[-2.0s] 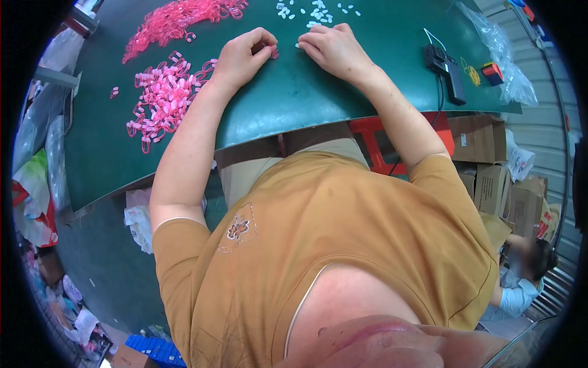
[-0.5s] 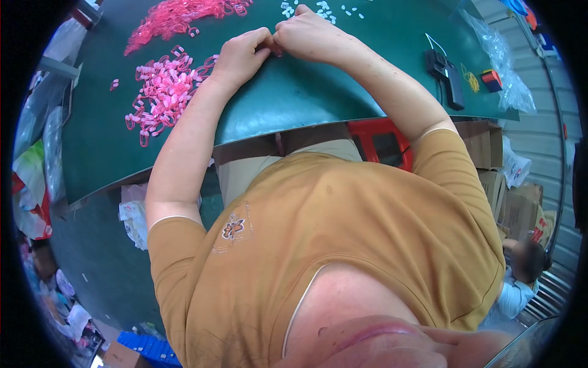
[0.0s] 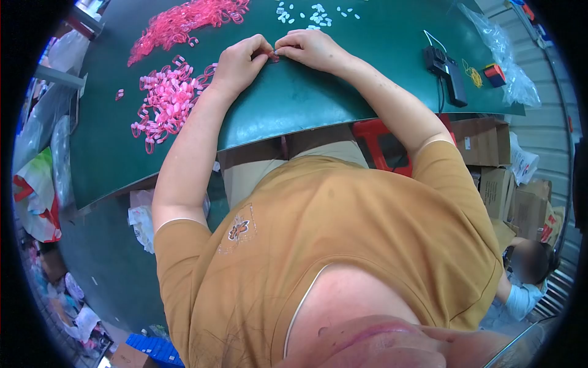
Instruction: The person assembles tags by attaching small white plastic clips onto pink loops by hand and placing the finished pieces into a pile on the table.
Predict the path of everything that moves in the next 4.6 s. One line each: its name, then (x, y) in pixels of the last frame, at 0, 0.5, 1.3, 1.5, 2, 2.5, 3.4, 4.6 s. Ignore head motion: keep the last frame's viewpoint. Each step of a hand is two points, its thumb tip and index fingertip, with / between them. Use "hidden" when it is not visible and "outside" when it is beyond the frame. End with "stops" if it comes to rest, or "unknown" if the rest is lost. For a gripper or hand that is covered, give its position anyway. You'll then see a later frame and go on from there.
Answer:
right hand: (279, 53)/(275, 48) (277, 53)/(278, 53) (276, 55)/(277, 55) (282, 53)/(282, 51) (291, 22)/(296, 20) (301, 61)/(311, 58) (297, 55)/(291, 51) (280, 54)/(282, 52)

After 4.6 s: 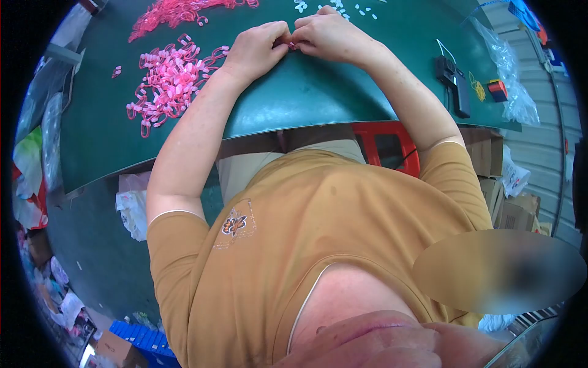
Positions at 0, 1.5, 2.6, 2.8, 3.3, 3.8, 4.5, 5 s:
pink loop with tag holder: (292, 46) (293, 47) (202, 46) hidden hidden hidden hidden hidden
left hand: (286, 44)/(284, 39) (285, 43)/(285, 40) (195, 39)/(201, 34) (217, 18)/(216, 10) (150, 50)/(146, 45) (156, 52)/(153, 44) (213, 45)/(197, 25) (195, 50)/(189, 44)
right hand: (296, 44)/(297, 42) (298, 51)/(297, 44) (303, 63)/(298, 60) stops

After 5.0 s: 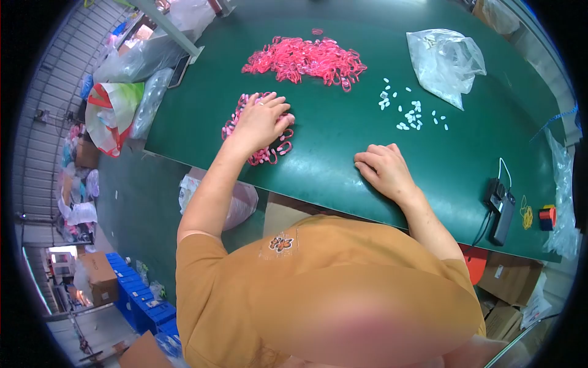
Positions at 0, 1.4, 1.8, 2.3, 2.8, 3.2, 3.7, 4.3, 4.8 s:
pink loop with tag holder: hidden (357, 144) (358, 150) (355, 154) (356, 159) (356, 158) (352, 164) stops
pink loop: hidden hidden hidden hidden hidden (377, 136) (369, 120) (361, 104) (352, 105)
left hand: (288, 117)/(286, 107) (347, 150)/(347, 141) (344, 150)/(345, 135) (355, 162)/(360, 140) (356, 166)/(360, 152) (352, 159)/(355, 150) (351, 163)/(354, 160) (354, 165)/(358, 157) (348, 161)/(352, 155)
right hand: (359, 164)/(358, 162) (363, 156)/(362, 136) (362, 156)/(358, 144) (365, 153)/(363, 137) (364, 162)/(360, 156) (381, 134)/(378, 134) (374, 99)/(379, 89) (364, 109)/(369, 101) (361, 98)/(363, 93)

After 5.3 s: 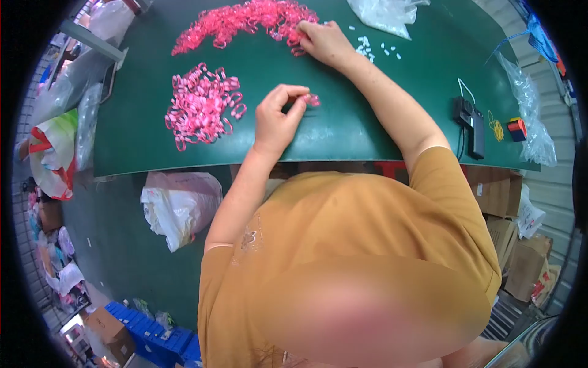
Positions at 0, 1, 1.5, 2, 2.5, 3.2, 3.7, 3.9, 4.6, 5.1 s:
pink loop with tag holder: (311, 99) (294, 92) (306, 91) (305, 93) (307, 98) (295, 88) (300, 89) (298, 90) (297, 96) hidden
left hand: (303, 98)/(304, 93) (288, 90)/(285, 90) (295, 91)/(296, 84) (294, 93)/(300, 85) (297, 92)/(299, 84) (288, 83)/(286, 79) (296, 84)/(295, 80) (294, 85)/(291, 79) (293, 90)/(291, 84) outside
right hand: (298, 39)/(299, 33) (294, 97)/(292, 91) (307, 77)/(301, 94) (304, 81)/(302, 99) (302, 83)/(302, 99) (296, 107)/(296, 107) (302, 113)/(302, 111) (302, 113)/(301, 111) (301, 120)/(301, 117) (299, 117)/(301, 116)

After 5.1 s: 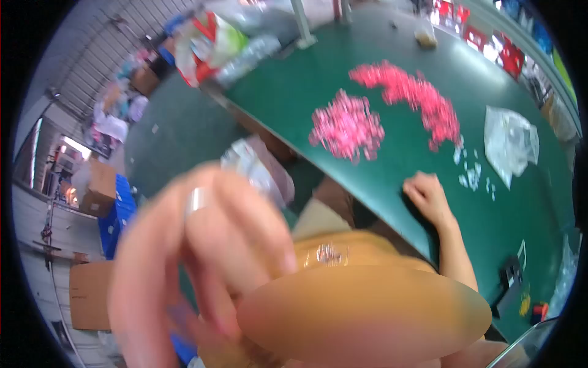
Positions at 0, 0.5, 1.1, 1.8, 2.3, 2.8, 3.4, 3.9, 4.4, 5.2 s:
left hand: (252, 326)/(225, 330) (138, 330)/(125, 333) (76, 299)/(65, 273) (114, 103)/(127, 113) (139, 258)/(150, 201) (48, 158)/(83, 155) unknown

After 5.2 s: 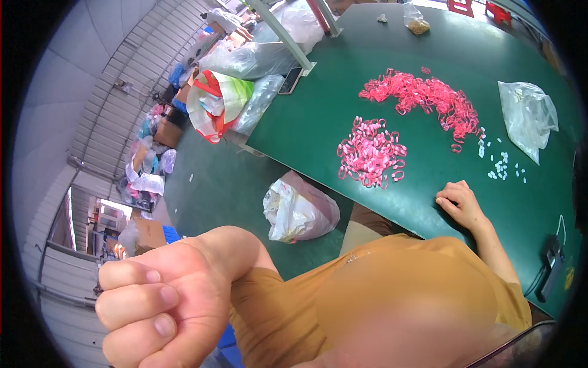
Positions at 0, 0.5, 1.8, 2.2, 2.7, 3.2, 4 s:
pink loop with tag holder: hidden hidden (447, 183) (453, 204) (443, 206) (443, 204) (440, 210)
left hand: (124, 364)/(154, 351) (278, 325)/(242, 360) (435, 158)/(453, 157) (449, 201)/(452, 196) (441, 201)/(444, 198) (440, 199)/(445, 196) (435, 204)/(442, 202)
right hand: (440, 201)/(440, 200) (438, 201)/(439, 200) (450, 194)/(449, 184) (456, 217)/(455, 209) (486, 186)/(486, 182) (479, 160)/(476, 154) (480, 190)/(478, 186)

